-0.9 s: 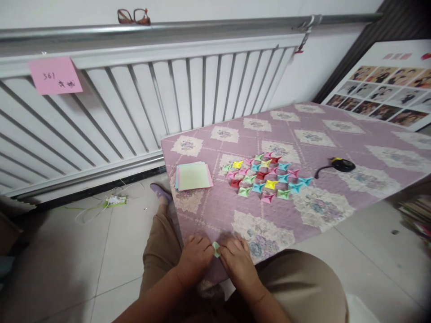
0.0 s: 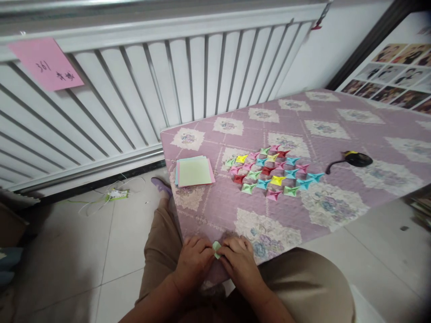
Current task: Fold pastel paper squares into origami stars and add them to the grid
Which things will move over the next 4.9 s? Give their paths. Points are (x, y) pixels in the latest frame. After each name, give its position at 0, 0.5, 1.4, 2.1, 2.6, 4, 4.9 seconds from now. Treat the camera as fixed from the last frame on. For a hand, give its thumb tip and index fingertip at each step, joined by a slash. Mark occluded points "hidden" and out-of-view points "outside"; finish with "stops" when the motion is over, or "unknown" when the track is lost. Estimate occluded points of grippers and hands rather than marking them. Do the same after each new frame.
left hand: (214, 253)/(216, 254) (210, 249)/(211, 256) (210, 244)/(209, 250) (212, 243)/(210, 247) (211, 244)/(208, 241) (211, 250)/(206, 244) (209, 249)/(204, 247)
right hand: (221, 253)/(217, 253) (223, 250)/(223, 253) (223, 243)/(225, 249) (222, 242)/(225, 248) (222, 244)/(225, 247) (216, 266)/(217, 249) (228, 250)/(223, 246)

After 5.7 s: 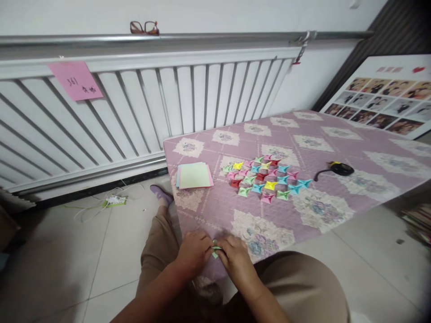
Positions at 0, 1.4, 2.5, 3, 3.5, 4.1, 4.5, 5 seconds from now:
light green origami star: (215, 249) (217, 243) (213, 241) (216, 242) (235, 226) (254, 211) (257, 204) (256, 202)
left hand: (213, 248)/(211, 248) (202, 243)/(206, 245) (205, 245)/(211, 242) (206, 243)/(212, 245) unknown
right hand: (218, 246)/(215, 246) (229, 241)/(228, 246) (221, 243)/(217, 243) (223, 246)/(215, 238) (263, 235)/(258, 233) (285, 222)/(278, 219) (284, 221)/(277, 219) (281, 221)/(274, 217)

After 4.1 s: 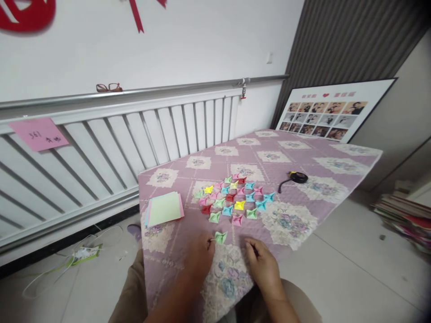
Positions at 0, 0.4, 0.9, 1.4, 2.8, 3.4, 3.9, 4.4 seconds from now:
light green origami star: (220, 237) (225, 228) stops
pink paper square: (181, 205) (181, 205) (181, 205) (181, 205) (181, 205) (183, 203) (185, 200) (191, 216)
left hand: (211, 242)/(214, 245) (218, 231)/(220, 232) (213, 240)/(216, 236) (183, 257)/(188, 257) (166, 221)/(167, 210) stops
right hand: (248, 244)/(244, 242) (248, 243)/(243, 241) (246, 244)/(241, 239) (232, 251)/(231, 248) (184, 210)/(185, 215) (181, 208)/(185, 214) (189, 207)/(188, 211) (201, 228)/(203, 227)

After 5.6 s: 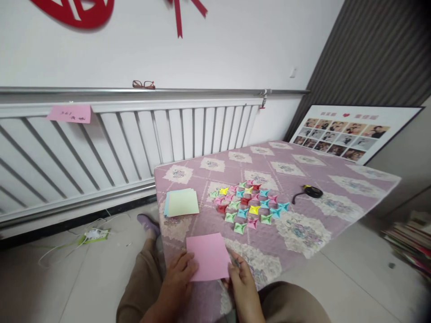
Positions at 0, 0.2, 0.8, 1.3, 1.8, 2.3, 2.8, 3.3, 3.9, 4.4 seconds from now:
pink paper square: (208, 257) (208, 261) (204, 275) (205, 269) stops
left hand: (184, 279)/(198, 265) (187, 279)/(196, 274) (177, 295)/(188, 283) (183, 272)/(182, 280) (184, 267)/(181, 278) (184, 266)/(182, 275) (185, 265)/(181, 275) (184, 267)/(181, 275) (197, 282)/(208, 274) (198, 283)/(209, 276)
right hand: (228, 261)/(229, 253) (240, 269)/(239, 262) (220, 291)/(219, 291) (221, 274)/(224, 264) (219, 268)/(225, 254) (219, 266)/(224, 253) stops

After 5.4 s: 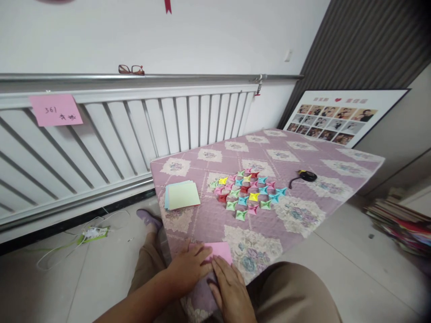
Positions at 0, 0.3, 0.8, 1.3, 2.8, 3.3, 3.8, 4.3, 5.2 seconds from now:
pink paper square: (212, 254) (211, 254) (210, 256) (211, 256) (210, 254) (210, 254) (211, 252) (210, 253) (213, 270)
left hand: (206, 272)/(213, 264) (192, 272)/(202, 267) (181, 273)/(195, 270) (182, 276)/(196, 270) (190, 267)/(193, 267) (190, 267)/(193, 267) (194, 267)/(195, 264) (194, 266)/(196, 264) (193, 286)/(204, 270)
right hand: (214, 282)/(209, 261) (212, 291)/(204, 266) (233, 289)/(227, 267) (198, 302)/(192, 273) (207, 271)/(203, 263) (208, 270)/(202, 267) (208, 270)/(203, 269) (209, 272)/(203, 270) (226, 275)/(219, 275)

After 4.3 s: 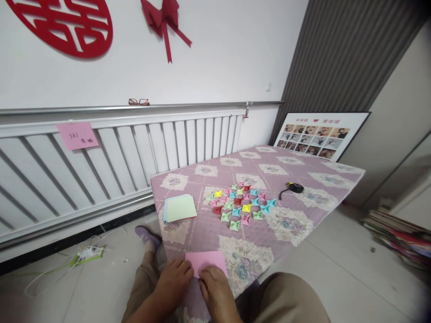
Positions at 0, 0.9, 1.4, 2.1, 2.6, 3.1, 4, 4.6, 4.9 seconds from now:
pink paper square: (205, 263) (207, 278) (206, 277) (207, 267) stops
left hand: (190, 277)/(192, 274) (188, 295)/(199, 278) (198, 286)/(202, 283) (195, 270)/(195, 280) (197, 268)/(194, 279) (196, 268)/(194, 279) (196, 267)/(194, 278) (205, 275)/(210, 274) (204, 274)/(211, 273)
right hand: (205, 281)/(199, 278) (219, 282)/(213, 282) (221, 284)/(213, 279) (216, 272)/(217, 279) (216, 269)/(219, 279) (216, 270)/(220, 280) stops

